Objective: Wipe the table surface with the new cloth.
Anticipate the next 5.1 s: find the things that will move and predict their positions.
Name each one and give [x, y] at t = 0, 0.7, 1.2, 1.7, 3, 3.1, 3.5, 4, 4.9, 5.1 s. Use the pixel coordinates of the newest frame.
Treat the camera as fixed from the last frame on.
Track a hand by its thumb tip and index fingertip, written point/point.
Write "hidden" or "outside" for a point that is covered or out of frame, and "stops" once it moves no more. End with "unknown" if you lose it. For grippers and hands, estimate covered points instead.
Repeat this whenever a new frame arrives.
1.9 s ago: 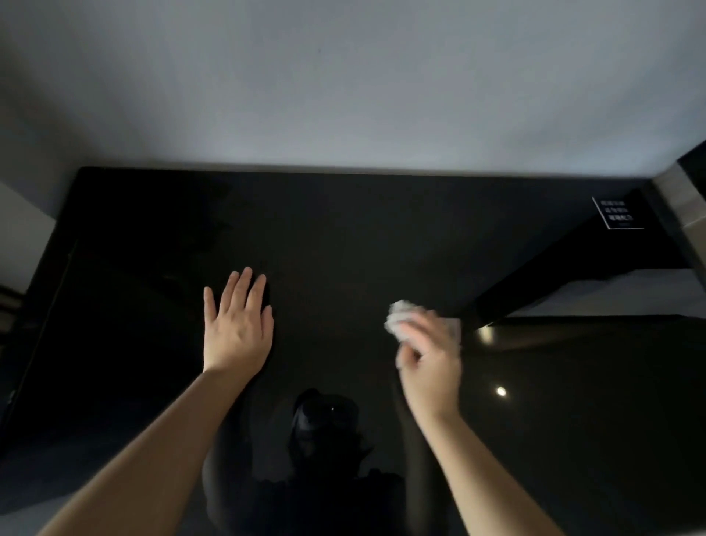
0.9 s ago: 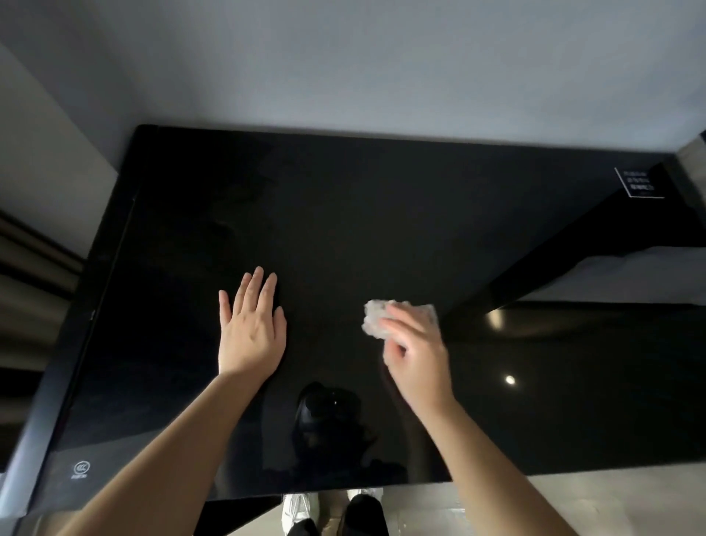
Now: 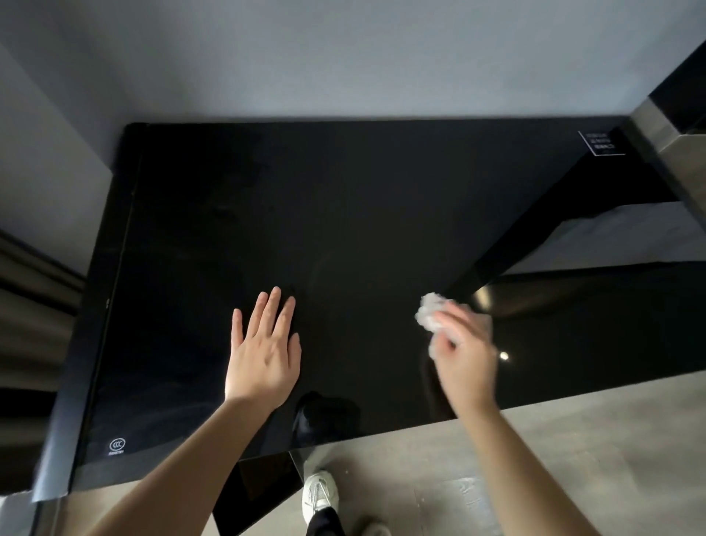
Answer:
light grey cloth: [448, 318] [400, 370] [321, 382] [315, 297] [313, 193] [307, 208] [306, 167] [303, 140] [296, 144] [297, 148]
left hand: [294, 332]/[286, 298] [279, 360]/[273, 323] [269, 349]/[277, 322] [254, 295]/[251, 260] [268, 218]/[260, 190] [264, 197]/[254, 168] [259, 171]/[250, 147] [256, 170]/[252, 156] [280, 138]/[276, 120] [315, 162]/[307, 138]
right hand: [451, 332]/[431, 317] [391, 382]/[379, 366] [324, 396]/[302, 384] [322, 302]/[305, 296] [321, 203]/[306, 197] [313, 219]/[301, 218] [312, 178]/[300, 177] [312, 151]/[296, 149] [337, 138]/[321, 118] [340, 144]/[327, 126]

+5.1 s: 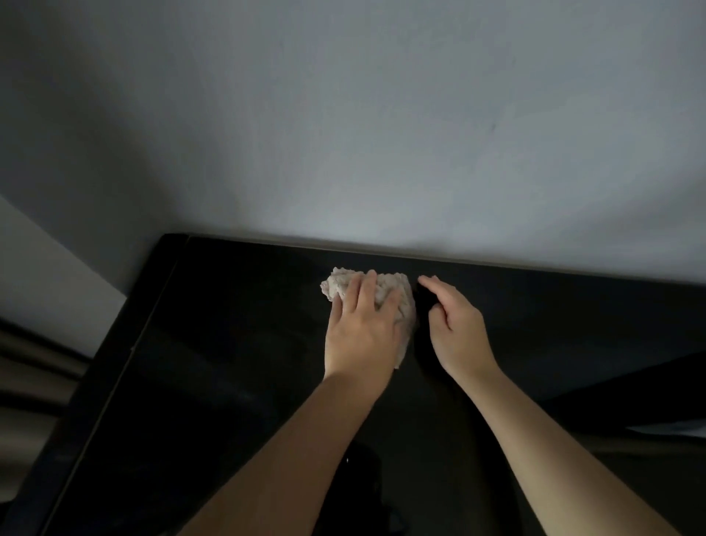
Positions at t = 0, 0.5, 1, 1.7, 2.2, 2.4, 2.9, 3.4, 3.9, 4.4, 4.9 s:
light grey cloth: [372, 304] [335, 270] [294, 265] [251, 257] [289, 266] [192, 266] [318, 313] [328, 276] [262, 261] [334, 273] [335, 264]
left hand: [394, 327]/[389, 289] [363, 278]/[352, 262] [312, 269]/[306, 258] [266, 252]/[257, 252] [297, 288]/[295, 267] [207, 274]/[204, 263] [326, 342]/[332, 308] [332, 293]/[335, 276] [270, 283]/[264, 262] [340, 301]/[342, 271] [346, 285]/[345, 261]
right hand: [436, 306]/[421, 277] [399, 293]/[392, 271] [389, 288]/[390, 277] [389, 290]/[391, 276] [393, 288]/[394, 271] [390, 289]/[393, 273] [393, 289]/[394, 273] [391, 288]/[389, 274] [399, 291]/[389, 266] [460, 307]/[464, 277] [460, 310]/[462, 276]

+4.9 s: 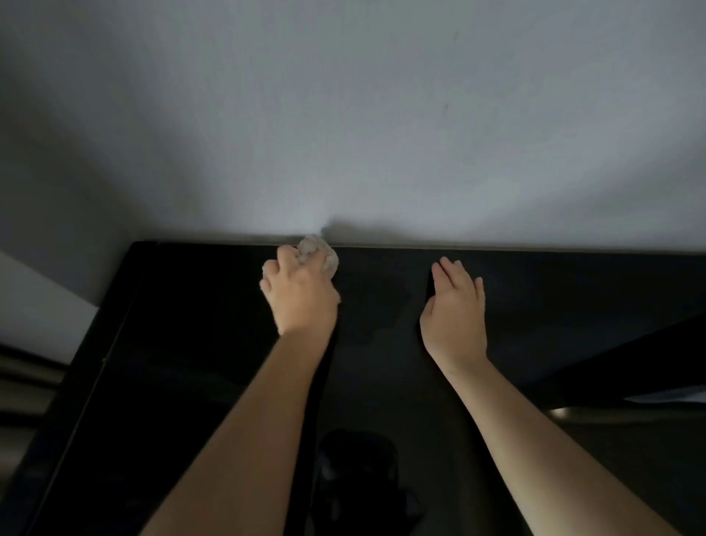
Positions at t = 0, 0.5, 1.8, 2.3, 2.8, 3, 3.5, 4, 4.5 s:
light grey cloth: [308, 260] [335, 333] [293, 369] [380, 307] [362, 299] [386, 384] [428, 391] [363, 414] [318, 533]
left hand: [320, 279]/[318, 256] [341, 362]/[346, 331] [292, 367]/[273, 312] [196, 399]/[179, 352] [193, 401]/[181, 355] [196, 400]/[180, 356] [195, 402]/[180, 355] [193, 403]/[178, 356] outside/[194, 484]
right hand: [437, 296]/[437, 262] [420, 302]/[425, 266] [380, 343]/[379, 295] [387, 322]/[380, 308] [348, 309]/[349, 281] [379, 391]/[365, 372] [420, 396]/[420, 380] [349, 415]/[356, 383] [307, 533]/[306, 495]

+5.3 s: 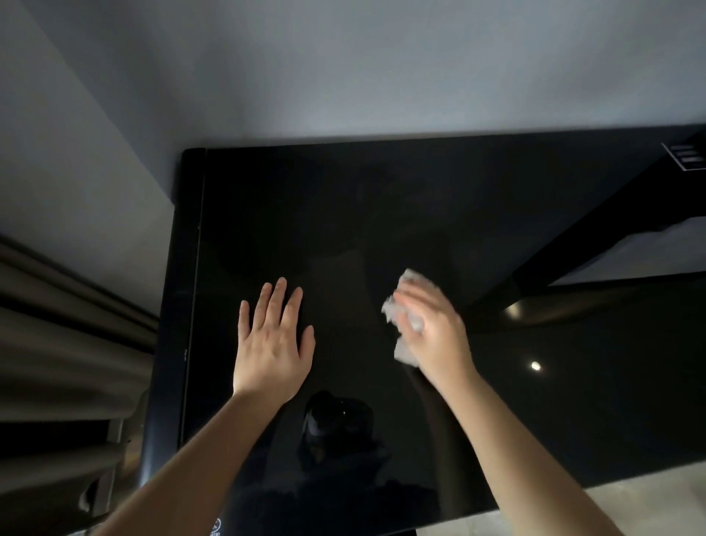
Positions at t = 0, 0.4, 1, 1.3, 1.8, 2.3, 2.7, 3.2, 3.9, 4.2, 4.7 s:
light grey cloth: [407, 315] [427, 317] [435, 461] [398, 441] [382, 503] [382, 423] [368, 387] [350, 299] [325, 298] [336, 284] [286, 249]
left hand: [306, 325]/[293, 290] [304, 325]/[292, 289] [333, 445]/[316, 397] [332, 446]/[314, 399] [322, 446]/[312, 405] [271, 355]/[253, 316] [267, 350]/[249, 314] [268, 350]/[251, 315] [286, 335]/[281, 298] [369, 292]/[353, 262] [310, 269]/[304, 240]
right hand: [399, 310]/[396, 296] [417, 318]/[411, 288] [447, 458]/[413, 443] [406, 451]/[385, 433] [384, 505]/[354, 487] [387, 418]/[365, 403] [370, 386]/[350, 366] [352, 295]/[332, 288] [334, 274]/[326, 256] [397, 275]/[385, 255] [382, 262]/[378, 240]

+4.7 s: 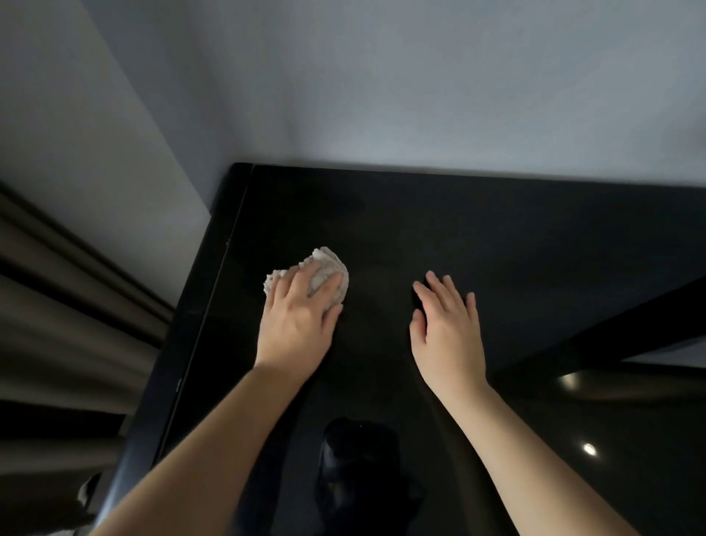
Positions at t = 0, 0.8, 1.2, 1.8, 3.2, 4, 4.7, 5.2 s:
light grey cloth: [310, 281] [189, 335] [166, 366] outside [184, 305] [304, 178] [353, 184] [383, 192]
left hand: [333, 307]/[332, 274] [201, 372]/[204, 336] [179, 393]/[175, 350] outside [195, 327]/[194, 290] [317, 189]/[327, 178] [234, 247]/[216, 216] [232, 248]/[217, 217]
right hand: [418, 313]/[418, 286] [333, 295]/[333, 266] [334, 322]/[335, 288] [313, 457]/[314, 407] [330, 297]/[335, 264] [368, 218]/[373, 184] [374, 165]/[364, 160] [360, 209]/[358, 187]

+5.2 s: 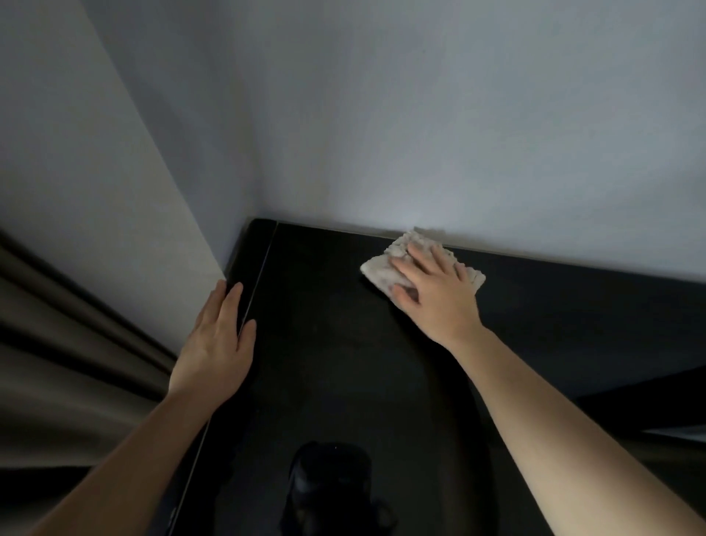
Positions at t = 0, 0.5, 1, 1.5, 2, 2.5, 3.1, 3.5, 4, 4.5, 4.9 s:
light grey cloth: [420, 271] [313, 309] [270, 347] [476, 373] [355, 392] [388, 409] [256, 439] outside outside outside outside
left hand: [249, 322]/[235, 284] [226, 322]/[211, 295] [201, 379]/[190, 351] [192, 407]/[181, 372] [186, 412]/[181, 377] [184, 407]/[181, 373] [137, 514]/[143, 466] outside/[133, 490] outside outside outside
right hand: [394, 287]/[392, 260] [294, 338]/[285, 306] [245, 385]/[244, 347] [432, 370]/[455, 336] [332, 430]/[327, 372] [351, 425]/[375, 374] [244, 476]/[220, 428] outside/[181, 525] outside outside outside

